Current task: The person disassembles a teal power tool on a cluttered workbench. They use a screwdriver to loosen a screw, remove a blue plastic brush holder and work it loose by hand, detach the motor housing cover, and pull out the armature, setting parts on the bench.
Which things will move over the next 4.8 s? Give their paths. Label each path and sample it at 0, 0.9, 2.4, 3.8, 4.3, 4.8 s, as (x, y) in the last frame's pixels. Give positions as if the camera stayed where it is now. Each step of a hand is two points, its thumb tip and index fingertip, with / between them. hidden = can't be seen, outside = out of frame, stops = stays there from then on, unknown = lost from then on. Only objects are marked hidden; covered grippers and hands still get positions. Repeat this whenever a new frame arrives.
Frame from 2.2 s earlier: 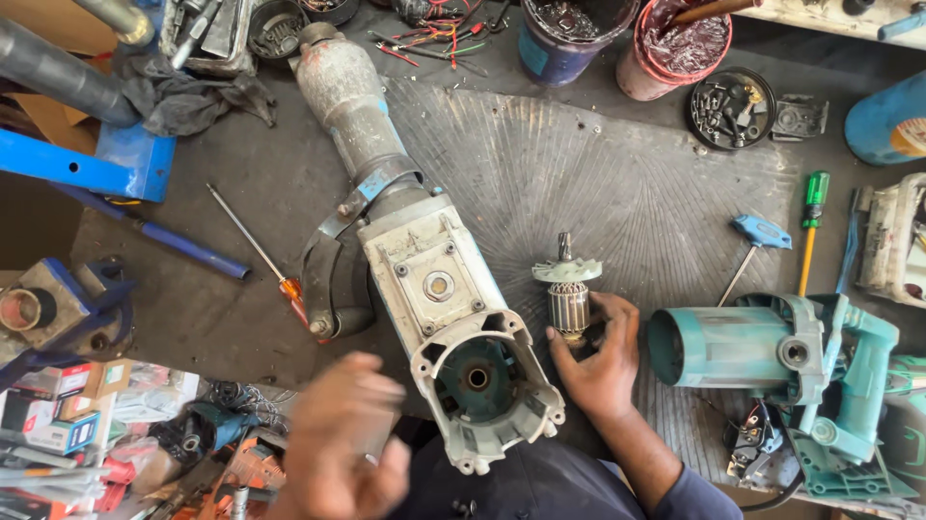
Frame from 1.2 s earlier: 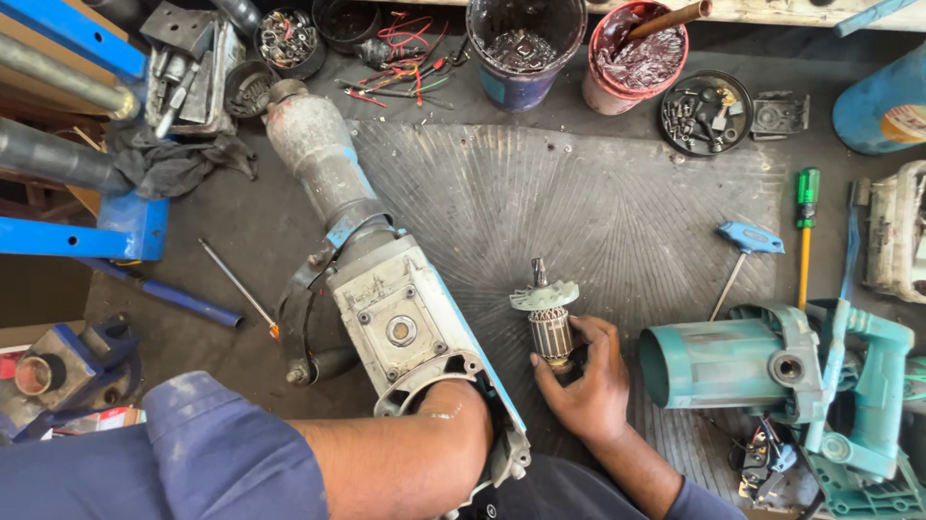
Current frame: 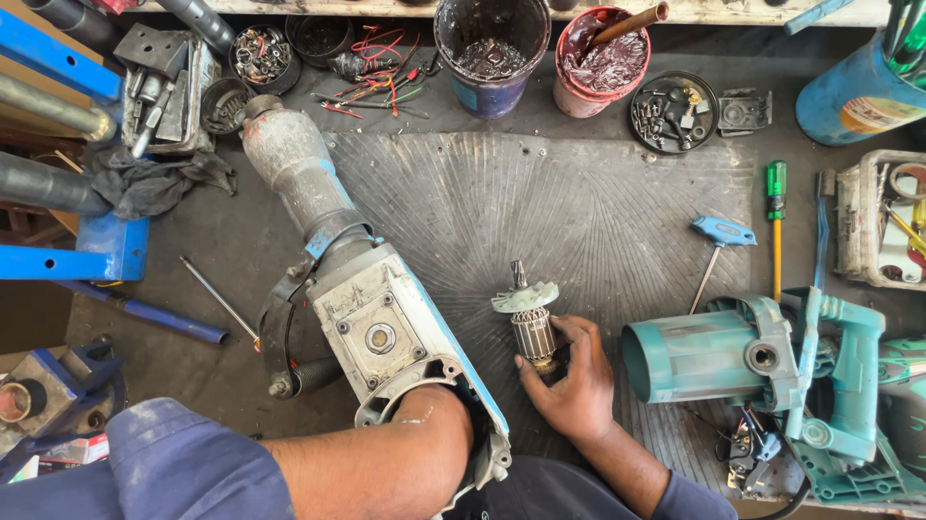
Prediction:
motor armature with white fan: (531, 325) (532, 320) outside hidden hidden (556, 165)
silver demolition hammer gear housing: (378, 334) (380, 327) (447, 171) stops
left hand: (442, 470)/(441, 459) (434, 475)/(432, 462) outside unknown
right hand: (521, 361)/(559, 319) (522, 356)/(559, 315) outside outside unknown

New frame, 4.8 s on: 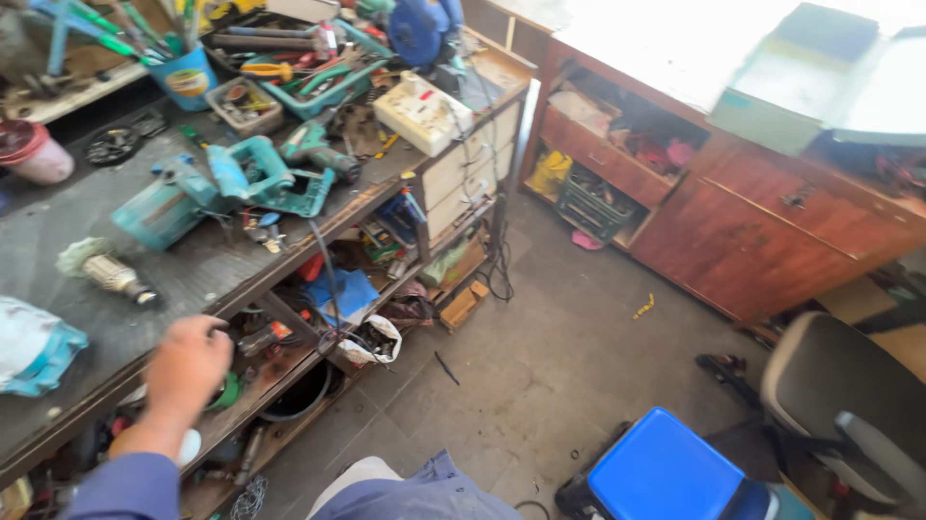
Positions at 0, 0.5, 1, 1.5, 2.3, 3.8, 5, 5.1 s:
small steel ball bearing: hidden (403, 302) (378, 201) (409, 98) (372, 114) hidden hidden hidden
grey-brown cloth rag: hidden (359, 132) (359, 132) (359, 132) (289, 174) (209, 384) (147, 384) (151, 380)
left hand: (223, 329)/(221, 322) (257, 348)/(260, 338) (278, 203)/(282, 192) (356, 129)/(349, 116) (234, 102)/(241, 97) (125, 363)/(136, 353) (117, 370)/(109, 368) (128, 366)/(126, 361)
right hand: (674, 482)/(685, 486) (421, 310)/(402, 292) (392, 205)/(374, 191) (423, 93)/(400, 99) (379, 119)/(370, 110) (198, 342)/(203, 358) (142, 363)/(149, 352) (143, 354)/(152, 342)

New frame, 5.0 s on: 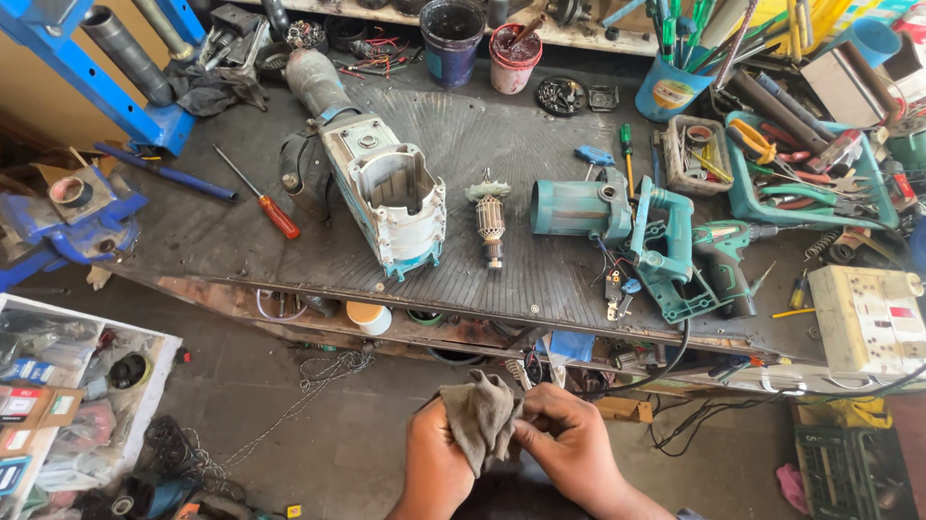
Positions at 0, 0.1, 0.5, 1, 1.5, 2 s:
small steel ball bearing: hidden hidden hidden hidden (491, 283) (449, 304)
grey-brown cloth rag: (480, 416) (483, 412) (512, 367) (554, 285) (579, 206) (571, 255)
left hand: (493, 419)/(489, 410) (496, 414)/(497, 405) (523, 359)/(523, 347) (549, 295)/(539, 278) (487, 286)/(488, 288) (444, 308)/(444, 308)
right hand: (509, 427)/(520, 421) (515, 418)/(530, 416) (542, 374)/(537, 369) (583, 304)/(582, 297) (548, 248)/(550, 223) (478, 241)/(509, 221)

